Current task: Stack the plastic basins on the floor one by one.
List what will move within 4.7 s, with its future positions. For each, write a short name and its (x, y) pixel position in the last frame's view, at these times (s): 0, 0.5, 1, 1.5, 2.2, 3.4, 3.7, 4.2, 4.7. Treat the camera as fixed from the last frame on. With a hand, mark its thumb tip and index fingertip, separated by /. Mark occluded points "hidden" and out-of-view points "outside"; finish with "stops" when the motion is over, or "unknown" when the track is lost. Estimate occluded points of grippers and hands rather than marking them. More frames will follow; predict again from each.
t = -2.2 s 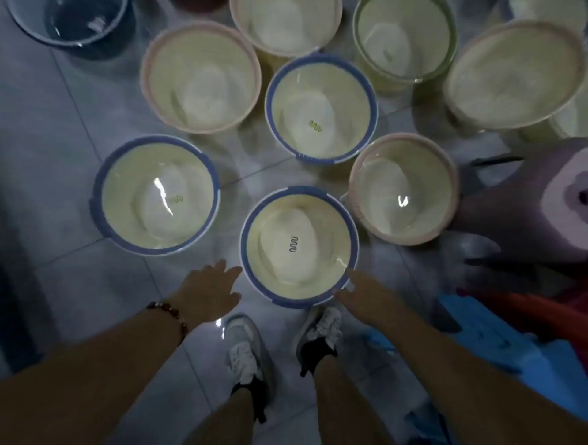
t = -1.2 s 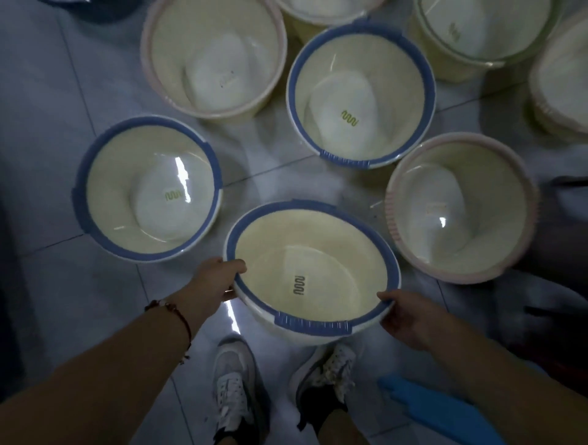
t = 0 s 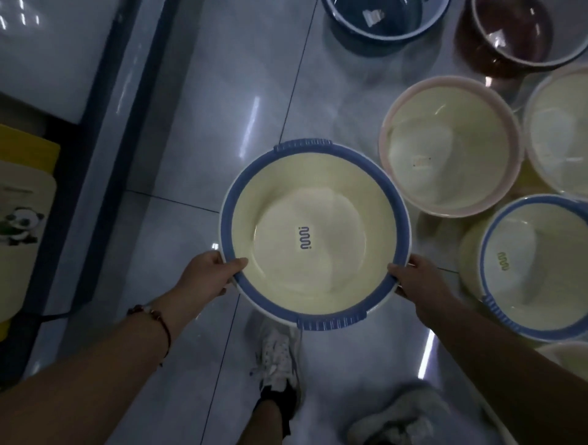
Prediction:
cream basin with blue rim and blue sticker: (315, 235) (336, 255) (377, 275) (369, 258) (369, 258) (369, 258) (369, 258) hidden hidden
cream basin with pink rim: (562, 360) (562, 360) (562, 360) (562, 360) (562, 360) outside outside (467, 280) (414, 291)
left hand: (245, 258)/(235, 268) (281, 278)/(269, 279) (319, 292)/(306, 297) (437, 360)/(436, 318) (542, 420)/(550, 391) outside outside/(587, 253) (443, 377)/(433, 369) (408, 370)/(399, 369)
right hand: (390, 267)/(389, 264) (398, 294)/(405, 294) (428, 328)/(434, 329) (469, 367)/(484, 349) outside outside outside (586, 282)/(567, 257) (482, 274)/(474, 256)

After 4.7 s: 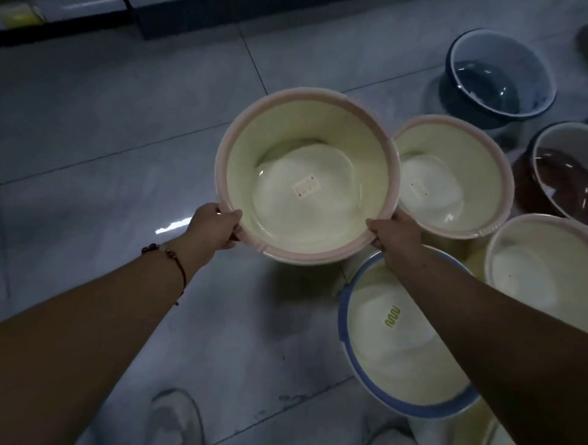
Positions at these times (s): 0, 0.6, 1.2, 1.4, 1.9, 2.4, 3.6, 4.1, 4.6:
cream basin with pink rim: (308, 176) (276, 242) (269, 270) stops
cream basin with blue rim and green sticker: (404, 339) (404, 339) (404, 339) (404, 339) (404, 339) (427, 343) (376, 322) (254, 255) (267, 251)
left hand: (238, 210)/(235, 212) (217, 274)/(205, 279) (304, 433)/(292, 343) outside/(350, 420) (311, 406)/(314, 349) (294, 379)/(296, 327) (257, 368)/(244, 350) (203, 312)/(201, 313) (215, 305)/(215, 305)
right hand: (363, 223)/(372, 216) (332, 274)/(341, 268) (375, 386)/(392, 328) (386, 440)/(402, 392) (404, 409)/(412, 411) (414, 387)/(407, 396) (452, 406)/(474, 430) (316, 311)/(329, 308) (322, 297)/(336, 287)

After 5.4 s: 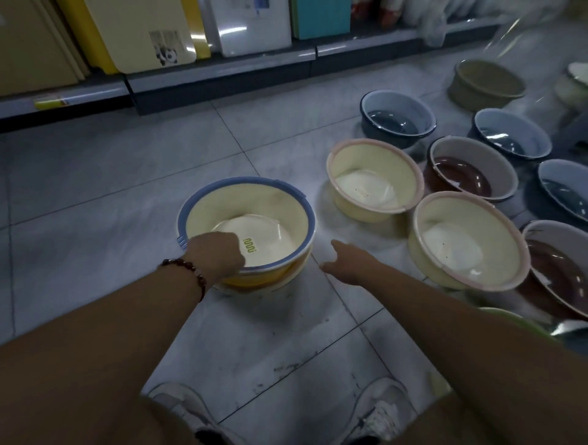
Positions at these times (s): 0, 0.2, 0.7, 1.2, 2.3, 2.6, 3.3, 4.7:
cream basin with pink rim: (375, 179) (375, 179) (375, 179) (375, 179) (378, 188) (409, 189) (305, 208) (279, 251)
left hand: (242, 254)/(233, 245) (308, 250)/(301, 231) (318, 232)/(312, 209) (311, 254)/(307, 223) (312, 288)/(313, 251) (334, 276)/(328, 254) (206, 197)/(227, 219) (238, 292)/(237, 292)
right hand: (320, 259)/(336, 239) (357, 249)/(369, 220) (377, 218)/(389, 196) (361, 223)/(371, 203) (403, 211)/(405, 210) (444, 217)/(451, 216) (364, 247)/(367, 248) (314, 275)/(333, 247)

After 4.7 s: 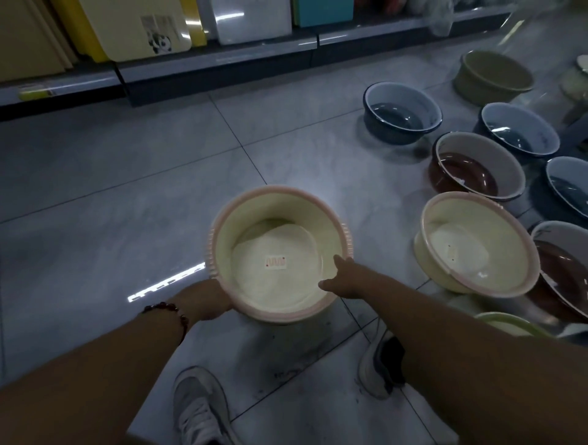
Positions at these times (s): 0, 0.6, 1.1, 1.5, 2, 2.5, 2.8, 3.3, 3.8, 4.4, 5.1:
cream basin with pink rim: (478, 245) (478, 245) (478, 245) (478, 245) (478, 245) (458, 257) (458, 257) (458, 242) (455, 216) (399, 249) (292, 237)
left hand: (236, 300)/(235, 298) (423, 280)/(416, 232) (398, 279)/(386, 258) (410, 292)/(399, 277) (406, 295)/(393, 281) (400, 292)/(386, 280) (400, 294)/(385, 283) (392, 283)/(377, 267) (342, 278)/(325, 258) (297, 225)/(287, 233) (211, 264)/(209, 261)
right hand: (317, 282)/(337, 251) (466, 315)/(487, 278) (448, 295)/(463, 277) (444, 280)/(463, 270) (429, 281)/(452, 267) (438, 289)/(441, 299) (449, 293)/(439, 294) (463, 268)/(461, 269) (510, 249)/(515, 252) (474, 257)/(474, 262) (362, 256)/(364, 249)

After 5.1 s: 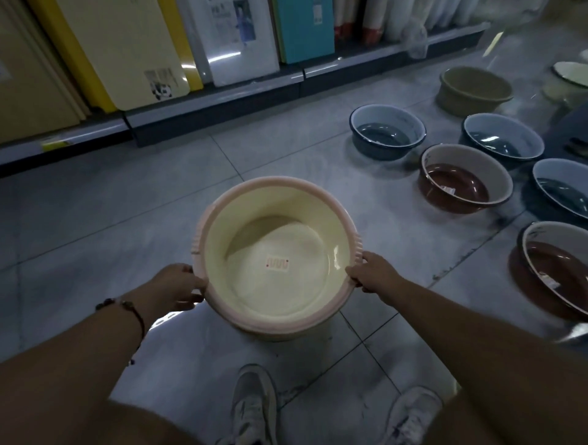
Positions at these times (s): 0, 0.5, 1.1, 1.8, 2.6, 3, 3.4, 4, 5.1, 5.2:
cream basin with pink rim: (277, 255) (275, 267) (323, 287) (378, 312) (412, 319) stops
cream basin with green rim: (514, 380) (514, 380) (514, 380) (514, 380) (514, 380) (514, 380) (514, 380) outside (548, 346) (508, 340)
left hand: (208, 285)/(206, 283) (209, 298)/(206, 298) (254, 320)/(250, 316) (326, 318)/(310, 292) (472, 361)/(486, 323) (521, 436)/(512, 389) (502, 402)/(498, 377) (482, 372)/(479, 351) (462, 275)/(455, 280) (431, 273)/(424, 273)
right hand: (348, 268)/(351, 262) (342, 278)/(348, 279) (397, 314)/(401, 312) (451, 342)/(457, 339) (510, 402)/(519, 376) outside/(543, 434) (503, 436)/outside (536, 441)/(513, 438) outside outside/(584, 419)

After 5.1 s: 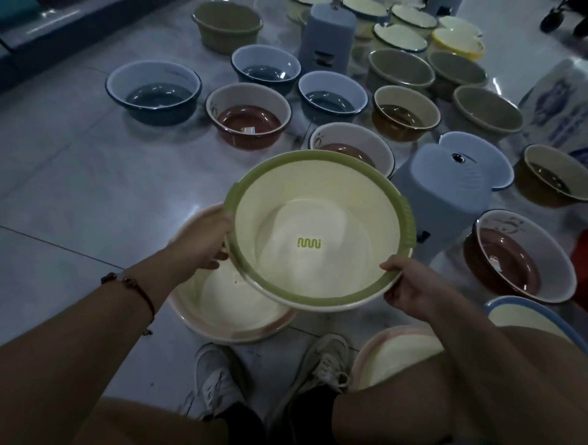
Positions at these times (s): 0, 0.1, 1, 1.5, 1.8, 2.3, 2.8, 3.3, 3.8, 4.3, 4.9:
cream basin with green rim: (319, 230) (298, 241) (237, 266) (240, 266) (241, 265) (251, 262) (276, 257) (292, 256) (348, 264) (475, 365) (475, 365)
cream basin with pink rim: (395, 358) (395, 358) (395, 358) (395, 358) (395, 358) (395, 358) (416, 343) (423, 291) (471, 262) (507, 231) (418, 264)
left hand: (238, 211)/(241, 216) (218, 223)/(217, 224) (180, 286)/(169, 279) (184, 309)/(172, 297) (182, 310)/(170, 295) (196, 308)/(188, 298) (228, 305)/(208, 283) (237, 290)/(223, 268) (289, 290)/(271, 285) (340, 166)/(338, 196) (311, 257)/(308, 255)
right hand: (378, 270)/(379, 263) (363, 271)/(361, 263) (300, 285)/(314, 250) (300, 292)/(312, 252) (327, 287)/(345, 276) (348, 345)/(347, 357) (356, 349)/(355, 352) (381, 276)/(392, 275) (482, 286)/(480, 277) (532, 290)/(507, 277) (468, 286)/(466, 267)

